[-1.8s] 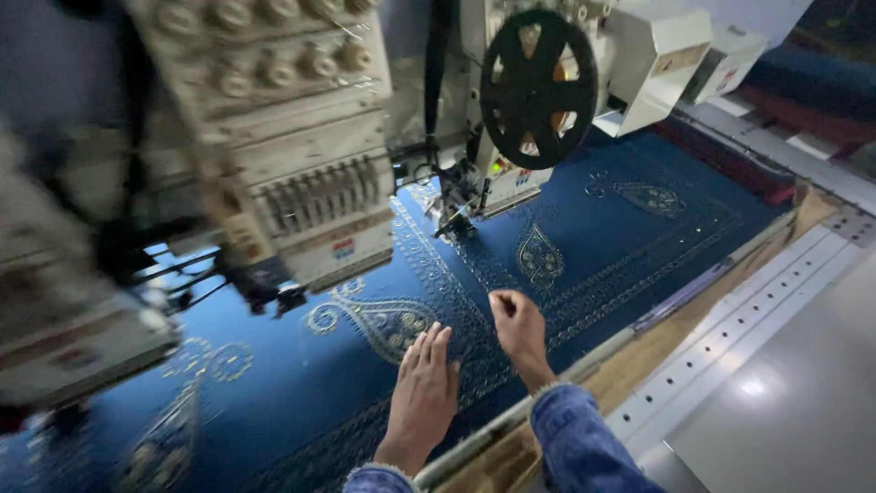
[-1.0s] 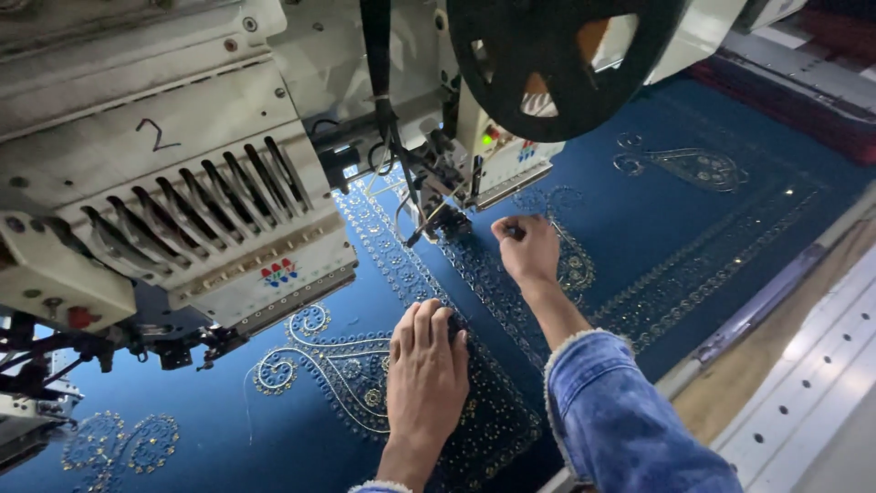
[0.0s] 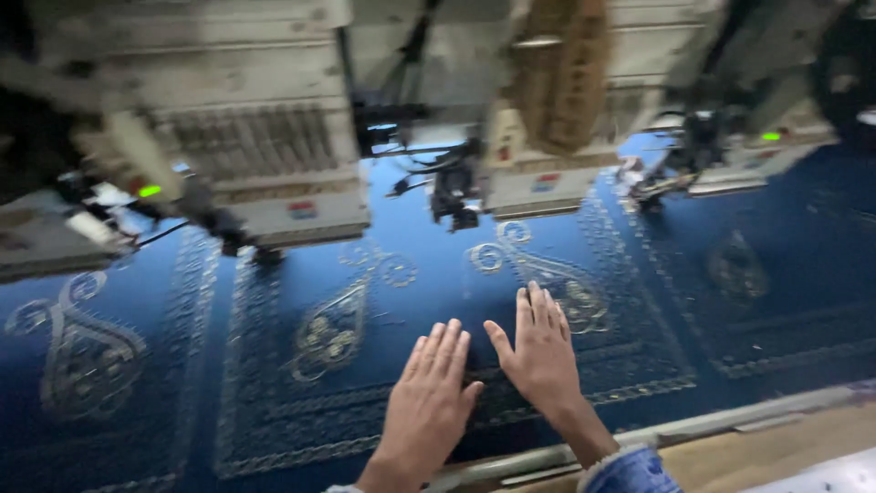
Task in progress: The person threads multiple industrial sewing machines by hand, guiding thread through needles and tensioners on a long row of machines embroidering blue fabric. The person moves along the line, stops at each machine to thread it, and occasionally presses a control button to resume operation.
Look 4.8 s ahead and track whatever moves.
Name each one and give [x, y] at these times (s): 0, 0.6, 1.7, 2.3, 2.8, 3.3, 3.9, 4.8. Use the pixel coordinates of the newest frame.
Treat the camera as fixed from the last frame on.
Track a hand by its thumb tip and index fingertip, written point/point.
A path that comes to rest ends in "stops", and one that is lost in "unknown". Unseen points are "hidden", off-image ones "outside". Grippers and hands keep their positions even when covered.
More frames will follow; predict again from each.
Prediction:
thin embroidery thread: hidden [412, 314] [405, 251] [468, 246] [450, 247] [447, 239] [383, 267] [375, 249]
left hand: [482, 385]/[467, 332] [424, 369]/[386, 333] [412, 364]/[381, 329] [417, 359]/[386, 328] [419, 356]/[391, 325] [414, 354]/[387, 323] [403, 354]/[378, 325] [380, 346]/[355, 317]
right hand: [488, 327]/[521, 291] [415, 324]/[408, 312] [403, 249]/[399, 266] [472, 244]/[485, 234] [455, 248]/[451, 248] [452, 239]/[447, 234] [383, 270]/[378, 265] [373, 249]/[370, 261]

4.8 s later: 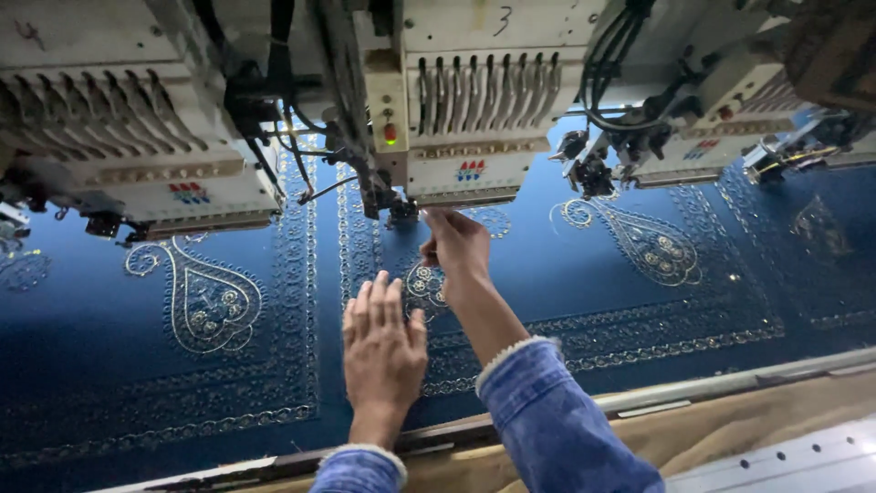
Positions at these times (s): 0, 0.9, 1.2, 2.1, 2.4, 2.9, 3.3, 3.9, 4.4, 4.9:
left hand: [420, 315]/[397, 282] [445, 350]/[417, 308] [499, 378]/[458, 333] [515, 365]/[512, 346] [440, 336]/[415, 314] [420, 309]/[411, 317] [478, 278]/[474, 274] [492, 247]/[495, 266] [406, 356]/[405, 350] [423, 381]/[382, 345]
right hand: [424, 214]/[419, 225] [627, 310]/[667, 275] [610, 344]/[645, 298] [570, 374]/[580, 325] [509, 375]/[522, 321] [491, 359]/[496, 319] [493, 358]/[496, 308] [497, 357]/[497, 303] [478, 371]/[492, 315] [451, 371]/[481, 317]

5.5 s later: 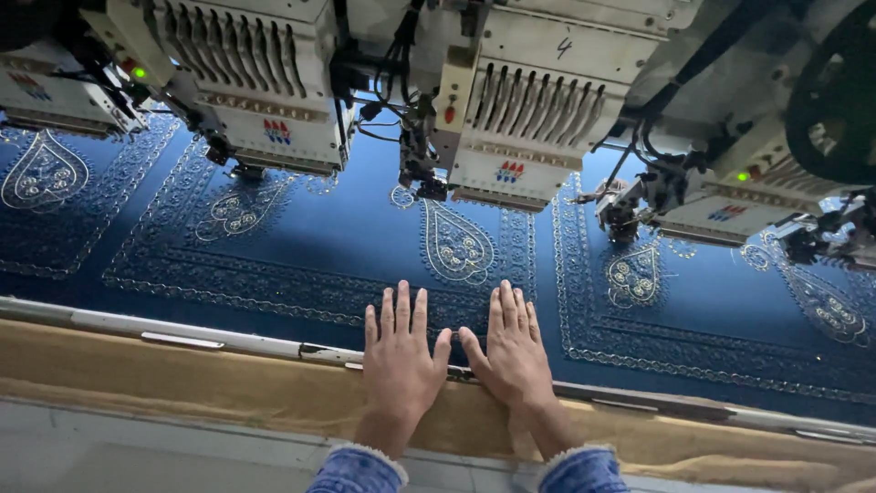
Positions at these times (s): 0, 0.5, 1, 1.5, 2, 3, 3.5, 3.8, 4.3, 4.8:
thin embroidery thread: hidden hidden hidden [400, 217] [397, 194] [389, 248] [398, 241] [402, 205] [396, 187] [406, 233]
left hand: [447, 330]/[421, 288] [417, 326]/[386, 301] [391, 311]/[367, 283] [363, 270]/[356, 258] [367, 273]/[357, 258] [355, 254]/[357, 249] [382, 231]/[395, 227] [403, 300]/[420, 293] [363, 274]/[375, 276] [373, 259]/[380, 260]
right hand: [462, 330]/[496, 288] [452, 333]/[477, 291] [400, 310]/[426, 272] [402, 221]/[403, 215] [396, 191]/[401, 195] [390, 252]/[391, 248] [398, 251]/[401, 254] [411, 202]/[401, 205] [399, 191]/[390, 191] [411, 245]/[408, 232]

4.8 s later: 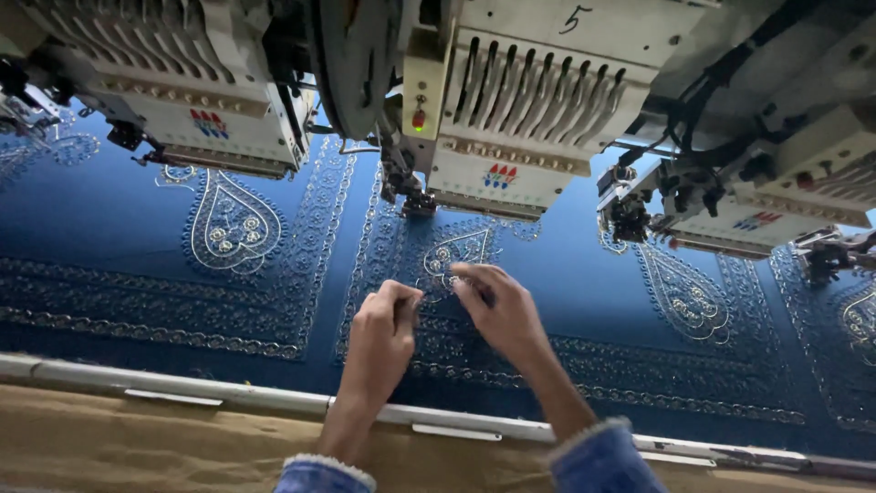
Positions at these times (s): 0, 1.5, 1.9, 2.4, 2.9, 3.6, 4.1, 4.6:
left hand: [412, 303]/[420, 305] [387, 408]/[388, 423] outside outside unknown
right hand: [457, 286]/[451, 267] [430, 430]/[448, 380] outside/[340, 467] outside unknown

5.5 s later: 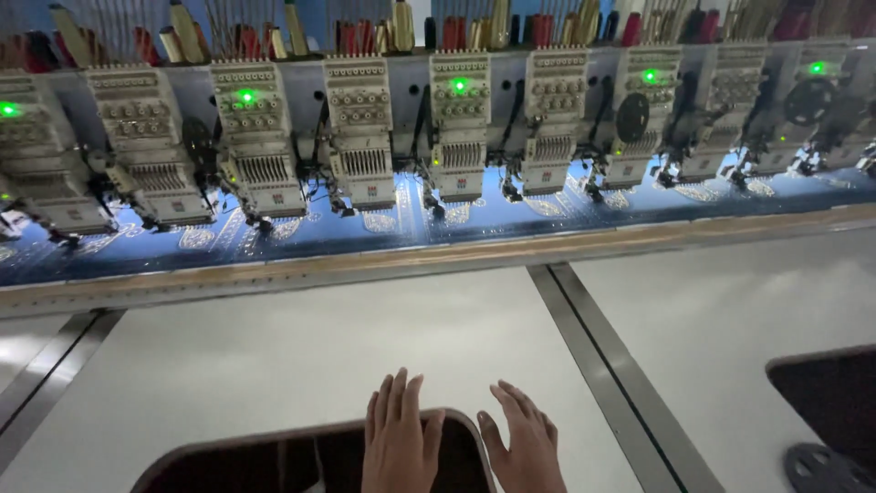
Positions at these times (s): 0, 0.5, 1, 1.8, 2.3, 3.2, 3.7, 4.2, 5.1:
thin embroidery thread: hidden hidden hidden [557, 193] [554, 195] [557, 192] [555, 191] [559, 186] [538, 201]
left hand: [441, 411]/[420, 377] [389, 289]/[380, 273] [462, 225]/[453, 216] [547, 201]/[543, 206] [549, 199]/[544, 205] [549, 201]/[544, 206] [548, 199]/[543, 203] [546, 199]/[540, 205] [529, 200]/[529, 201]
right hand: [484, 416]/[492, 389] [432, 303]/[441, 291] [479, 231]/[482, 227] [558, 190]/[563, 191] [555, 192]/[559, 192] [558, 189]/[562, 189] [555, 188]/[561, 187] [563, 185]/[560, 187] [542, 196]/[541, 199]

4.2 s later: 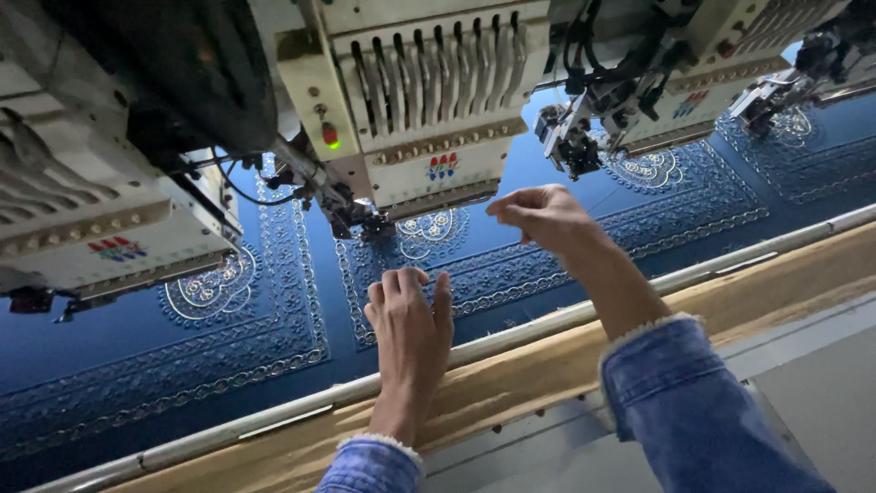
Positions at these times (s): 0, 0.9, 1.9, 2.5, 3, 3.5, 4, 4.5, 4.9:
thin embroidery thread: [489, 210] [424, 270] [409, 227] [424, 227] [431, 225] [428, 282] [397, 218] [388, 231] [387, 225]
left hand: [442, 278]/[429, 287] [388, 286]/[392, 283] [383, 274]/[388, 269] [388, 269]/[390, 264] [387, 261]/[392, 259] [417, 288]/[438, 280] [402, 314]/[412, 301] [384, 303]/[386, 298] [382, 234]/[385, 223]
right hand: [499, 212]/[492, 206] [431, 263]/[435, 254] [423, 227]/[428, 217] [435, 224]/[436, 216] [417, 233]/[425, 237] [451, 301]/[432, 298] [399, 211]/[399, 223] [399, 229]/[402, 253] [420, 261]/[412, 256]

